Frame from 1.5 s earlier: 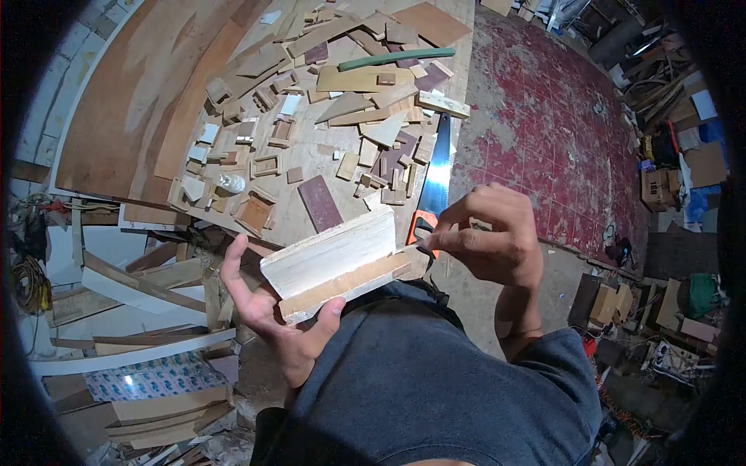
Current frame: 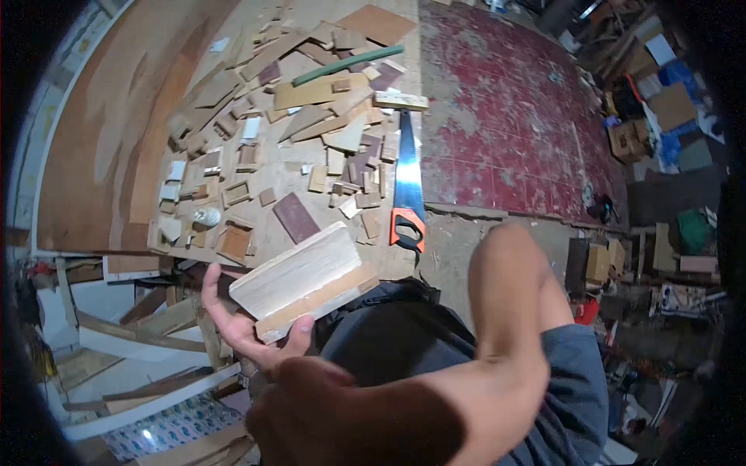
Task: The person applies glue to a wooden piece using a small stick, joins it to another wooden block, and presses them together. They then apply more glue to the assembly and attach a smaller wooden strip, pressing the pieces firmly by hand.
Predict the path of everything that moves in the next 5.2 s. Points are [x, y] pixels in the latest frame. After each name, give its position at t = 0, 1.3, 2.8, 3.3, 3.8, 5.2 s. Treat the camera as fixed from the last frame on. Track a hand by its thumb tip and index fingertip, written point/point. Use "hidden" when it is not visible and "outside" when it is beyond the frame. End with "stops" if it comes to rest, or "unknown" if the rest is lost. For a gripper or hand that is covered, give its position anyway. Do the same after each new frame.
L-shaped wooden assembly: [303, 283] [299, 261] [293, 275] [292, 264] [290, 252] [303, 254]
small wooden glue stick: hidden [357, 243] [337, 272] [342, 258] [344, 243] [309, 269]
left hand: [303, 312]/[211, 261] [302, 295]/[208, 245] [301, 308]/[207, 257] [294, 303]/[208, 245] [291, 290]/[210, 231] [316, 278]/[232, 222]
right hand: [318, 429]/[304, 381] [393, 233]/[374, 231] [380, 261]/[355, 265] [385, 235]/[362, 243] [389, 230]/[366, 230] [344, 265]/[326, 258]

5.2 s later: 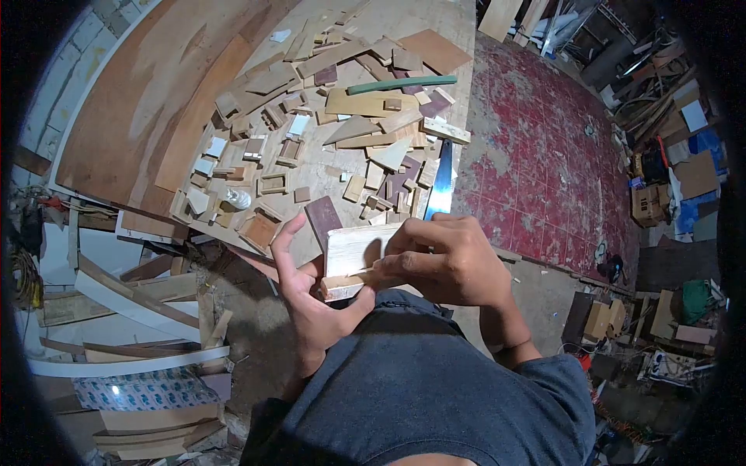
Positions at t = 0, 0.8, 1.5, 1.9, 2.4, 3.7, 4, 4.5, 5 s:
L-shaped wooden assembly: [364, 257] [363, 259] [364, 259] [360, 262] [356, 265] [351, 263] [350, 264] [356, 266] [352, 271]
small wooden glue stick: [365, 271] [357, 275] [378, 271] [369, 276] [374, 273] [344, 283] [344, 282] [370, 276] [392, 270]
left hand: [369, 281]/[303, 213] [371, 286]/[299, 213] [367, 283]/[287, 214] [363, 286]/[284, 215] [359, 291]/[281, 220] [364, 290]/[284, 222] [363, 292]/[283, 222] [363, 296]/[275, 229] [361, 307]/[260, 237]
right hand: [396, 274]/[384, 265] [399, 278]/[386, 268] [421, 275]/[406, 268] [407, 271]/[396, 269] [418, 274]/[404, 269] [389, 289]/[367, 276] [392, 284]/[375, 270] [412, 275]/[405, 266] [436, 271]/[425, 266]

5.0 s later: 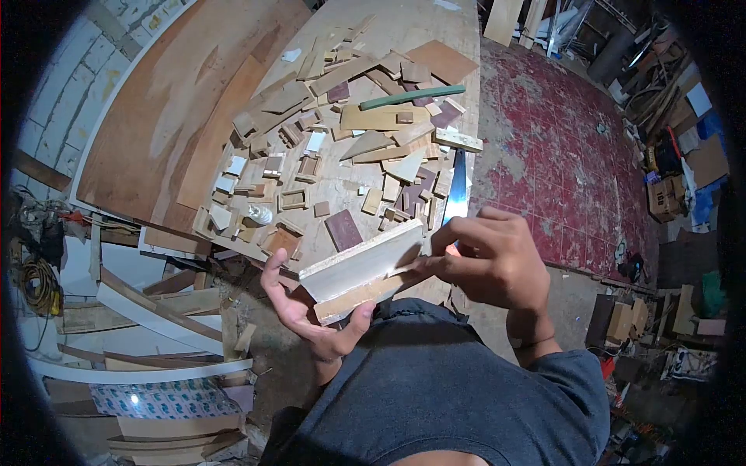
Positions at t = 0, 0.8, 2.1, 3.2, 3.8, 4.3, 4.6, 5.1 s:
L-shaped wooden assembly: [362, 271] [342, 285] [340, 232] [357, 220] [359, 218] [360, 221] [357, 223] [355, 225]
small wooden glue stick: [400, 270] [395, 297] [397, 255] [391, 224] [397, 221] [399, 232] [402, 223] [403, 225]
left hand: [371, 304]/[280, 243] [316, 291]/[315, 246] [310, 269]/[339, 242] [324, 251]/[343, 240] [327, 246]/[344, 234] [329, 252]/[348, 237] stops
right hand: [441, 270]/[430, 265] [422, 291]/[415, 281] [427, 262]/[421, 259] [416, 225]/[415, 218] [419, 222]/[420, 216] [422, 232]/[424, 228] [426, 221]/[428, 218] [426, 227]/[427, 221]

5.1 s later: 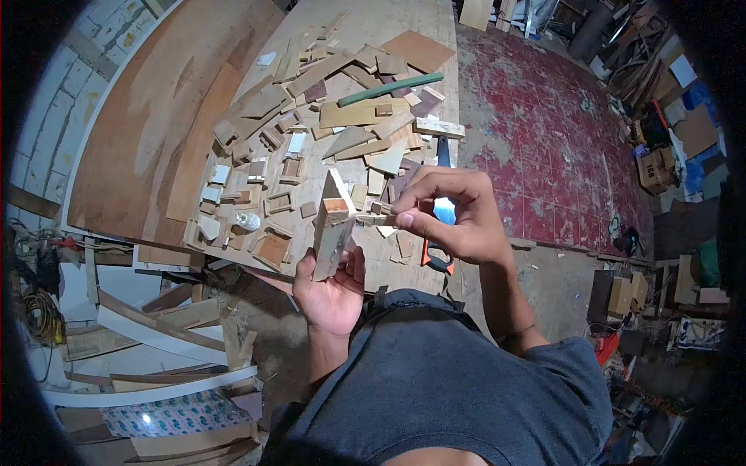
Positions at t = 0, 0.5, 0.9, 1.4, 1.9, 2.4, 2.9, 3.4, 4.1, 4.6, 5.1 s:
small wooden glue stick: [377, 219] [350, 250] [357, 227] [359, 214] [363, 206] [364, 205] [351, 250] [347, 257] [350, 245] [345, 256] [349, 238]
right hand: [401, 218]/[401, 213] [371, 246]/[373, 242] [378, 220]/[377, 214] [380, 209]/[380, 205] [382, 200]/[382, 197] [385, 200]/[384, 194] [370, 243]/[372, 240] [365, 249]/[366, 244] [368, 238]/[369, 234] [362, 246]/[364, 243] [367, 231]/[367, 225]

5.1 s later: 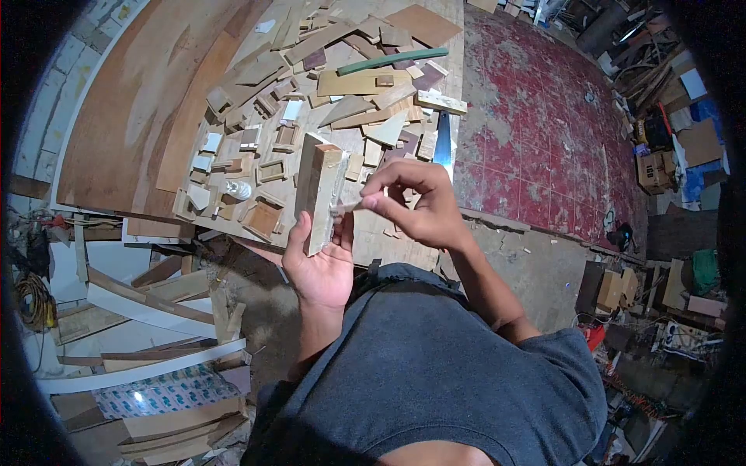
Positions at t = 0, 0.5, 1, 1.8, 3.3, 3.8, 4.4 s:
small wooden glue stick: [347, 207] [353, 194] [349, 207] [351, 197] [352, 195] [353, 196] [377, 178]
right hand: [368, 200]/[368, 195] [371, 191]/[373, 189] [370, 199]/[370, 195] [373, 186]/[371, 182] [370, 186]/[369, 180] [372, 190]/[370, 184] [394, 171]/[394, 162]

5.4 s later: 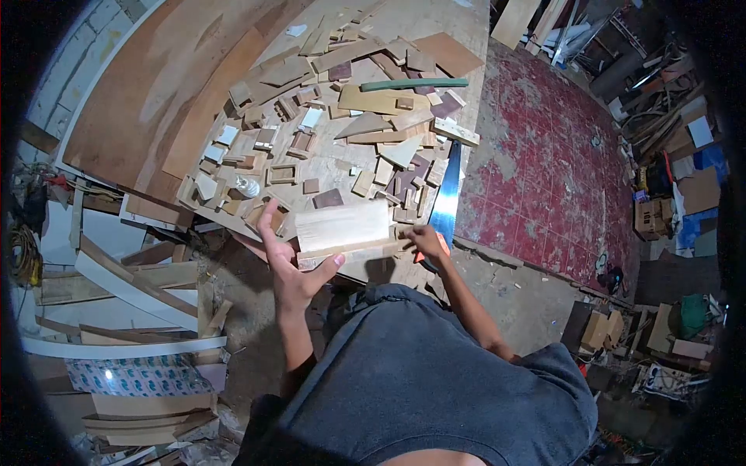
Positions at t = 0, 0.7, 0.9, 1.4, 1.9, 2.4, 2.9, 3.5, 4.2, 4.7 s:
L-shaped wooden assembly: [346, 235] [382, 271] [387, 253] [420, 246] [398, 262] [365, 247] [355, 238] stops
maroon sanding block: [328, 200] [328, 200] [328, 200] [331, 209] [333, 209] [317, 217] stops
left hand: [337, 254]/[276, 200] [372, 277]/[347, 226] [345, 245]/[334, 222] [350, 233]/[316, 223] [349, 231]/[318, 213] [321, 242]/[296, 216] [295, 274]/[277, 260] [299, 291]/[284, 278] [301, 315]/[289, 306] [300, 324]/[288, 316]
right hand: [404, 230]/[401, 236] [392, 260]/[389, 262] [400, 242]/[399, 245] [436, 251]/[431, 254] [410, 265]/[407, 268] [373, 251]/[373, 255] [372, 240]/[376, 244] [411, 203]/[414, 204] [385, 239]/[389, 235] [375, 235]/[378, 229]

